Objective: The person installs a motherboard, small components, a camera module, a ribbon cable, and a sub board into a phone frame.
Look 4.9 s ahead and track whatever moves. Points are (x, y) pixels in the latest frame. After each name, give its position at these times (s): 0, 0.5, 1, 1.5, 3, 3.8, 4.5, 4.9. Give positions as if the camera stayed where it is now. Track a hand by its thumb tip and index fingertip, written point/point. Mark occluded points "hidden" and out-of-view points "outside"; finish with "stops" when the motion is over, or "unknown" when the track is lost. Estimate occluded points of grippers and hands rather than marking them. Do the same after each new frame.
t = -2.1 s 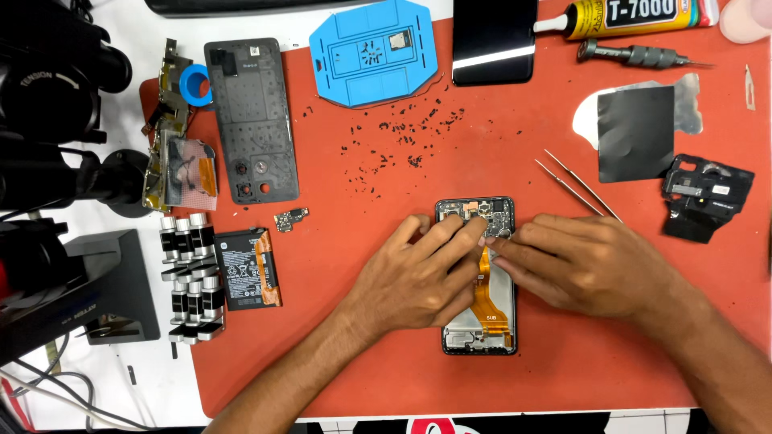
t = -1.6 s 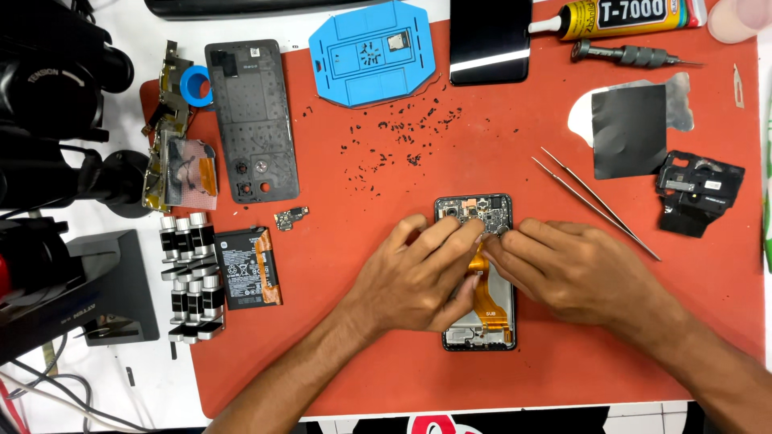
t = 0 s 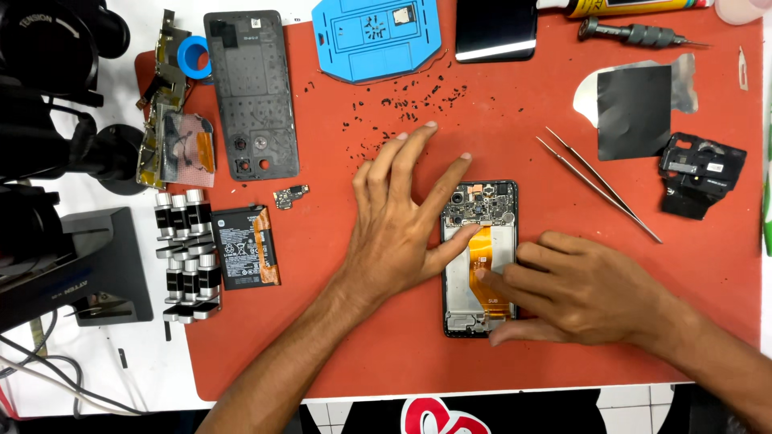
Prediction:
left hand: (480, 222)/(467, 157) (487, 239)/(473, 159) (485, 236)/(476, 163) (488, 234)/(477, 161) (495, 245)/(481, 158) (497, 244)/(486, 163) (497, 249)/(492, 170) (500, 249)/(490, 168)
right hand: (485, 343)/(487, 273) (483, 332)/(478, 250) (484, 340)/(478, 254) (531, 323)/(497, 262) (511, 316)/(493, 265) (528, 315)/(493, 270) (515, 315)/(498, 276) (498, 334)/(488, 287)

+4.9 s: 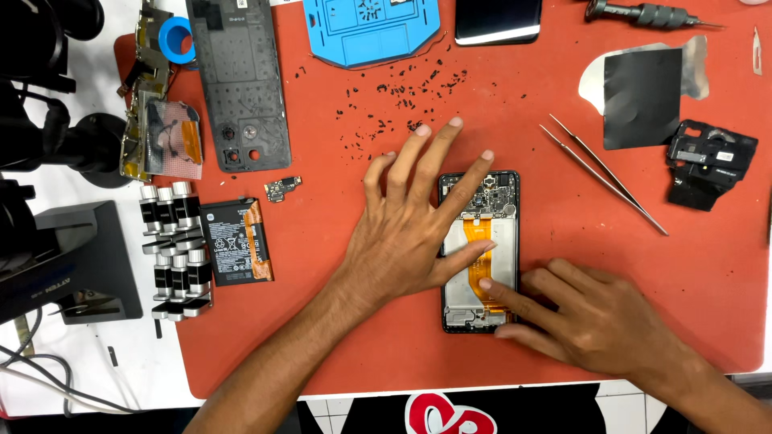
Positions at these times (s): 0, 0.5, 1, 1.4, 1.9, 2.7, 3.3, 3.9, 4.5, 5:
left hand: (499, 242)/(489, 157) (500, 261)/(491, 160) (488, 263)/(491, 258) (492, 337)/(481, 289) (507, 293)/(489, 244) (504, 285)/(493, 242) (505, 281)/(495, 241) (502, 282)/(495, 240) (498, 286)/(493, 248) (496, 287)/(489, 250)
right hand: (496, 329)/(487, 281) (497, 354)/(498, 307) (490, 358)/(493, 304) (487, 360)/(494, 302) (485, 364)/(500, 306) (537, 322)/(524, 306) (527, 330)/(525, 317) (523, 306)/(522, 283) (505, 255)/(492, 222) (503, 250)/(490, 222)

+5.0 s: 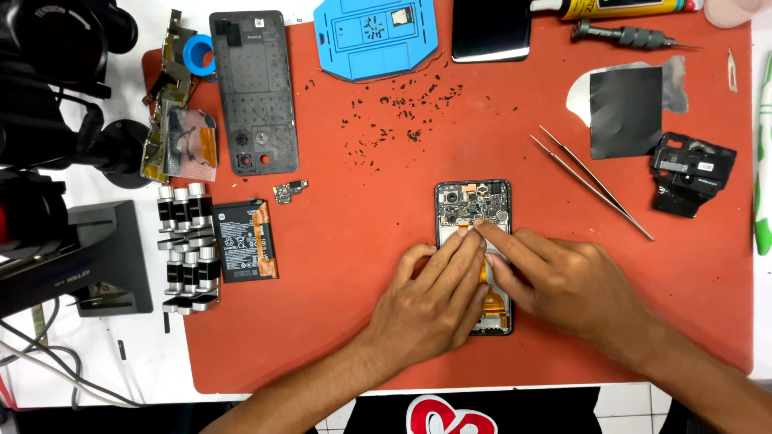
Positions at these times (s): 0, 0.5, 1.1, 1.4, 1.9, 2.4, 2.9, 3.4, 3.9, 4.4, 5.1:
small sub board: (289, 190) (289, 190) (289, 190) (289, 190) (286, 193) (292, 195) (346, 208) (472, 230) (506, 254) (490, 318) (488, 330)
left hand: (486, 286)/(481, 252) (484, 278)/(483, 246) (474, 271)/(471, 254) (337, 219)/(340, 212) (267, 215)/(256, 197) (274, 211)/(268, 204) (325, 225)/(315, 203) (462, 251)/(470, 235) (495, 276)/(520, 257) (473, 320)/(475, 298) (477, 342)/(472, 330)
right hand: (495, 253)/(482, 226) (501, 253)/(487, 221) (499, 249)/(493, 240) (414, 230)/(409, 227) (295, 200)/(292, 191) (300, 195)/(289, 189) (352, 234)/(348, 198) (476, 265)/(480, 204) (508, 276)/(509, 237) (507, 332)/(513, 321) (496, 340)/(500, 327)

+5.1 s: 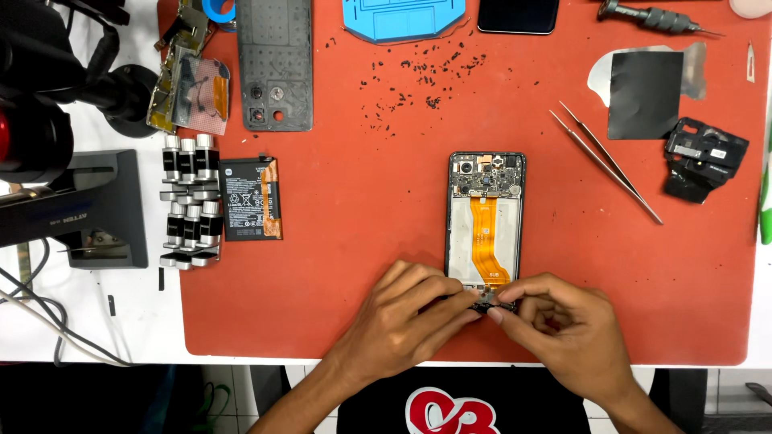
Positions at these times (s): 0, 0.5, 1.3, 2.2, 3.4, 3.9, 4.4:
small sub board: (487, 305) (490, 302) (491, 297) (490, 298) (499, 297) stops
right hand: (494, 315)/(500, 302) (503, 310)/(494, 297) (507, 302)/(501, 289) (501, 299)/(500, 286) (514, 299)/(510, 281) (515, 292)/(504, 281) (509, 290)/(501, 277)

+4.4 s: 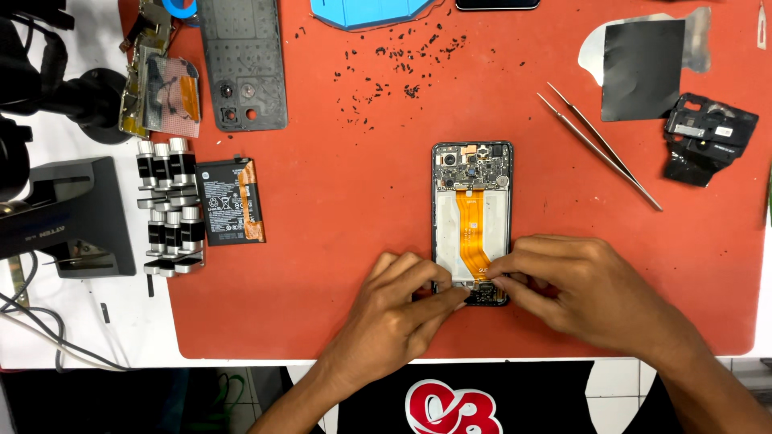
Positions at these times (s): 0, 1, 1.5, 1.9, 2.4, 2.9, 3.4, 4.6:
left hand: (461, 298)/(469, 292) (461, 303)/(465, 296) (461, 303)/(466, 297) (461, 302)/(466, 297) (460, 302)/(467, 295) (462, 308)/(459, 293) (452, 302)/(459, 293) (442, 303)/(454, 292)
right hand: (497, 285)/(489, 272) (496, 281)/(505, 283) (492, 284)/(502, 282) (497, 292)/(492, 282) (492, 302)/(492, 288) (493, 304)/(486, 281) (486, 298)/(485, 280) (489, 293)/(495, 285)

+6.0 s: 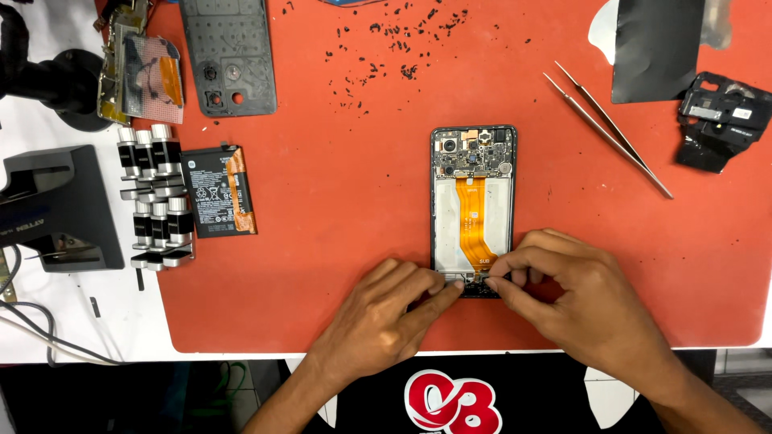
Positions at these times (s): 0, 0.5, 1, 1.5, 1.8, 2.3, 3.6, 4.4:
left hand: (441, 295)/(461, 281) (443, 295)/(459, 281) (446, 298)/(465, 287) (454, 296)/(460, 297) (454, 309)/(465, 296) (455, 306)/(467, 295) (448, 302)/(456, 297) (444, 298)/(448, 298)
right hand: (494, 281)/(496, 279) (492, 279)/(497, 276) (491, 280)/(512, 290) (491, 281)/(502, 283) (490, 287)/(503, 285) (497, 290)/(496, 281) stops

